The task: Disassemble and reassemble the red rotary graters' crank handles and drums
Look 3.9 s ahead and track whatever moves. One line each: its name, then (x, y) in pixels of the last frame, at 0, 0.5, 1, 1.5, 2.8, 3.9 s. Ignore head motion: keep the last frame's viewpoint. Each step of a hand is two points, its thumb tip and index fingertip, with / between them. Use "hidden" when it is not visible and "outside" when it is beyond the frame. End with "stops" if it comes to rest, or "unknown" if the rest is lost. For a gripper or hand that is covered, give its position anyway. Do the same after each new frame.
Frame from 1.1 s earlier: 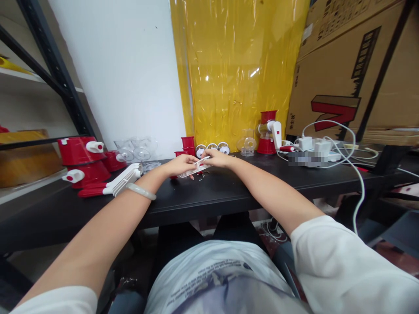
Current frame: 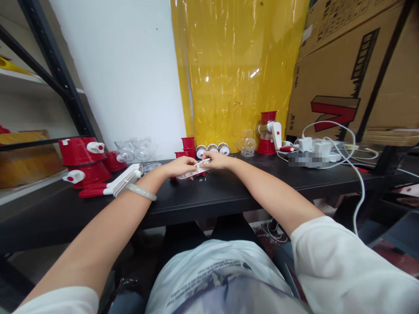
white crank handle with red grip: (192, 170) (171, 154) (127, 159) (120, 160) (126, 171) (126, 176)
left hand: (200, 171)/(200, 171) (177, 152)/(172, 152) (125, 158)/(120, 160) (126, 162)/(113, 160) (143, 166)/(127, 162) (140, 169)/(123, 168)
right hand: (201, 167)/(203, 163) (198, 155)/(202, 155) (200, 160)/(203, 161) stops

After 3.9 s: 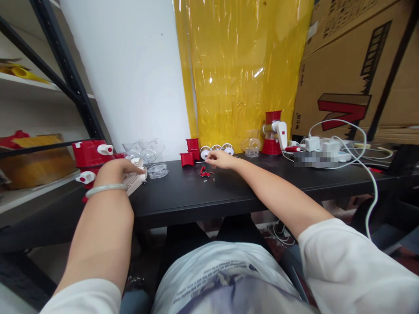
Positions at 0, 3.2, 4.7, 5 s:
white crank handle with red grip: (134, 177) (124, 183) stops
clear plastic grater housing: (251, 144) (251, 144) (236, 130) (209, 137)
left hand: (147, 170)/(130, 169) (161, 166)/(153, 158) (201, 153)/(200, 136) (210, 156)/(198, 126)
right hand: (204, 162)/(208, 163) (204, 162)/(208, 164) (242, 116)/(246, 115) (227, 127)/(230, 130)

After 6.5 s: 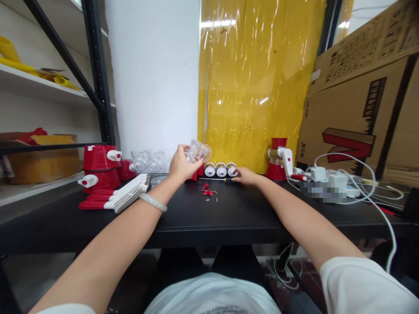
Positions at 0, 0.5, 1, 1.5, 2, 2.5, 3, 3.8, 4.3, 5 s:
clear plastic grater housing: (198, 154) (202, 161) (204, 165) (207, 167) (209, 170) stops
black and yellow screwdriver: (226, 180) (235, 181) (242, 169) (252, 159) (249, 159) (248, 159) (246, 163) (245, 162) (245, 165) (247, 166)
left hand: (202, 160)/(190, 148) (204, 169)/(199, 154) (205, 173)/(201, 158) (206, 176)/(204, 161) (209, 179)/(208, 163) (208, 180)/(207, 164) (206, 180)/(206, 164) (205, 179)/(204, 163) (207, 181)/(206, 165) (208, 183)/(207, 166)
right hand: (232, 180)/(233, 176) (236, 184)/(235, 179) (252, 162)/(252, 161) (263, 146)/(264, 154) (260, 145)/(260, 153) (258, 148)/(260, 150) (256, 151)/(257, 158) (253, 157)/(257, 153) (252, 153)/(256, 162) (255, 159)/(257, 160)

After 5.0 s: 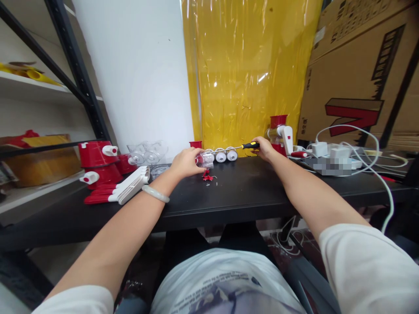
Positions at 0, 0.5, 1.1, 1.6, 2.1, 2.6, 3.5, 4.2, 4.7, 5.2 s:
left hand: (206, 169)/(204, 153) (205, 169)/(203, 152) (205, 168)/(202, 153) (205, 169)/(202, 152) (205, 168)/(202, 152) (205, 168)/(201, 152) (205, 168)/(201, 151) (205, 166)/(211, 160) stops

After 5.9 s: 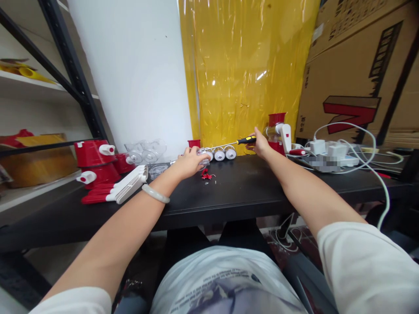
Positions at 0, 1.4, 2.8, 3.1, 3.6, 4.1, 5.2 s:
clear plastic grater housing: (203, 157) (203, 157) (203, 157) (203, 158) (203, 158) (204, 158) (192, 156)
left hand: (203, 166)/(209, 160) (203, 165)/(208, 159) (204, 166)/(209, 160) (204, 166)/(210, 160) (205, 166)/(210, 160) (204, 166)/(210, 161) (197, 149)/(190, 140)
right hand: (250, 129)/(252, 136) (252, 132)/(254, 134) (248, 131)/(252, 138) (249, 133)/(254, 136) (250, 132)/(255, 136) (253, 132)/(257, 135) (250, 137)/(254, 139)

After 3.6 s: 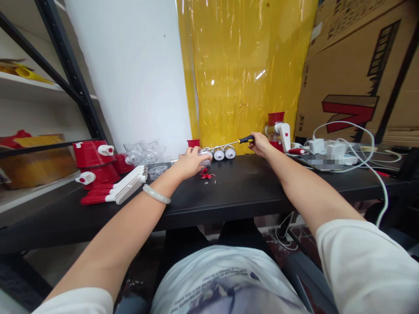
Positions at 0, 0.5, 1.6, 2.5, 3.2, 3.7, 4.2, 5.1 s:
clear plastic grater housing: (203, 158) (203, 158) (192, 156) (195, 157) (191, 152) (192, 152) (191, 152) (192, 157)
black and yellow screwdriver: (238, 141) (241, 140) (240, 149) (239, 150) (241, 146) (240, 148) (240, 150) hidden
left hand: (204, 166)/(209, 160) (204, 166)/(210, 161) (196, 149)/(189, 140) (200, 146)/(197, 140) (211, 169)/(207, 168) (209, 170)/(207, 170) (206, 171)/(206, 172) (196, 153)/(184, 136)

